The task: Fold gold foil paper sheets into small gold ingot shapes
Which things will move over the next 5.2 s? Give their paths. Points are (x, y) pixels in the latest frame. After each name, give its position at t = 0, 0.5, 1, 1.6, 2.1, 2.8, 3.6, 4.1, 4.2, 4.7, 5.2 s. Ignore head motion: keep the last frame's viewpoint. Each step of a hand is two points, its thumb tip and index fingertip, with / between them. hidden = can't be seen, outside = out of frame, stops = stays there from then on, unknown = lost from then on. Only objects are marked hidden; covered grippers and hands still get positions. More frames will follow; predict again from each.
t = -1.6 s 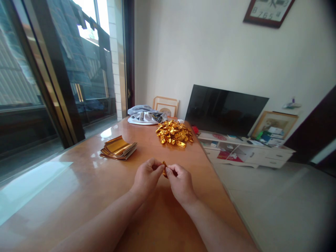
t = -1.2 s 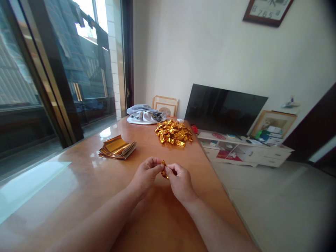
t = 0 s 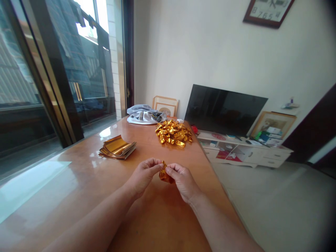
folded gold foil ingot: (165, 174) (164, 176) (165, 176) (166, 171) (164, 164) (164, 164) (168, 164) (165, 162) stops
left hand: (165, 165)/(164, 167) (162, 165)/(163, 168) (164, 165)/(163, 171) (162, 164)/(161, 166) (157, 159)/(156, 161) (157, 161)/(156, 163) (163, 167)/(162, 166) (161, 168)/(161, 159) stops
right hand: (168, 168)/(165, 172) (166, 169)/(165, 173) (166, 170)/(166, 174) (171, 165)/(168, 170) (174, 164)/(173, 168) (173, 166)/(174, 166) (176, 167)/(175, 167) (174, 165)/(173, 162) (174, 165)/(172, 161) (171, 168)/(169, 160) (171, 168)/(168, 160)

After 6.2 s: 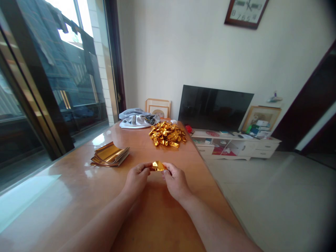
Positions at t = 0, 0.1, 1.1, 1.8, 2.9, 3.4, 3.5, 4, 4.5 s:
folded gold foil ingot: (158, 167) (159, 167) (155, 171) (155, 177) (152, 174) (152, 171) (152, 169) (154, 168) (158, 169)
left hand: (151, 169)/(154, 165) (152, 169)/(154, 165) (148, 169)/(149, 176) (150, 164)/(150, 171) (150, 165)/(153, 168) (148, 162)/(152, 165) (146, 160)/(151, 164) (148, 160)/(152, 163) (152, 164)/(157, 162)
right hand: (165, 171)/(160, 165) (165, 171)/(161, 164) (166, 176)/(161, 167) (161, 184)/(155, 182) (160, 181)/(158, 183) (162, 179)/(157, 174) (163, 176)/(161, 171) (163, 168)/(163, 182) (164, 173)/(163, 180)

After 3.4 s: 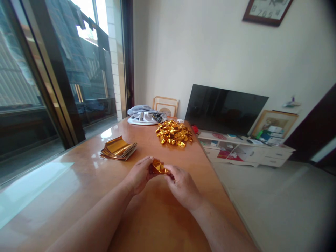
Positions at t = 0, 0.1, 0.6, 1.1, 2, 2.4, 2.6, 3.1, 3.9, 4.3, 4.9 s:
folded gold foil ingot: (159, 167) (158, 166) (161, 165) (165, 166) (166, 168) stops
left hand: (155, 158)/(159, 162) (154, 156)/(158, 160) (155, 157)/(159, 160) (159, 161)/(164, 159) (158, 166)/(161, 159) (158, 168)/(162, 159) (158, 168)/(161, 164) (158, 169)/(164, 163) (157, 169)/(160, 167) (159, 170)/(161, 169) (156, 171)/(158, 171)
right hand: (169, 176)/(164, 171) (170, 173)/(167, 169) (170, 166)/(169, 179) (170, 171)/(169, 178) (172, 172)/(172, 180) (172, 172)/(172, 180) (172, 172)/(173, 180) (173, 173)/(175, 180) (174, 173)/(177, 180) (174, 172)/(178, 180) (173, 169)/(177, 178)

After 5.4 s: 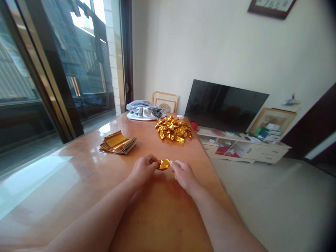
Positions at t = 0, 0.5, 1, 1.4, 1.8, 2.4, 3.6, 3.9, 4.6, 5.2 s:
folded gold foil ingot: (164, 165) (160, 160) (160, 160) (162, 162) (165, 164) (164, 163) (161, 155) (166, 153) (169, 135) hidden
left hand: (156, 165)/(158, 165) (156, 161)/(155, 163) (156, 161)/(155, 162) (154, 163)/(157, 163) (156, 164)/(160, 165) (157, 161)/(162, 160) (155, 153)/(158, 152) (151, 151)/(152, 153) (141, 145)/(142, 148) (124, 142)/(125, 143)
right hand: (172, 162)/(174, 172) (171, 164)/(171, 170) (169, 166)/(168, 163) (171, 161)/(168, 162) (172, 164)/(174, 171) (172, 164)/(172, 169) (172, 158)/(171, 162) (174, 155)/(173, 159) (169, 136)/(169, 137) unknown

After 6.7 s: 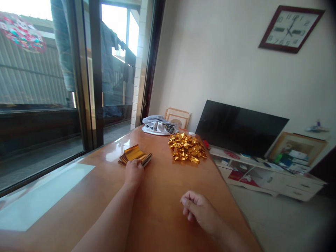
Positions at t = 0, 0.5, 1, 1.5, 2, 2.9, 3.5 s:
gold foil sheet: (136, 155) (136, 155) (136, 154) (139, 154) (180, 175) (192, 181) (179, 178)
left hand: (141, 163)/(143, 161) (141, 163)/(143, 162) (139, 161)/(140, 160) (140, 156)/(140, 156) (177, 178)/(174, 181) (181, 181)/(178, 171) (169, 170)/(165, 167)
right hand: (184, 200)/(184, 207) (185, 207)/(186, 215) (185, 208)/(187, 215) (187, 205)/(188, 212) (198, 191)/(200, 198) (202, 183)/(198, 180) (204, 182)/(205, 183)

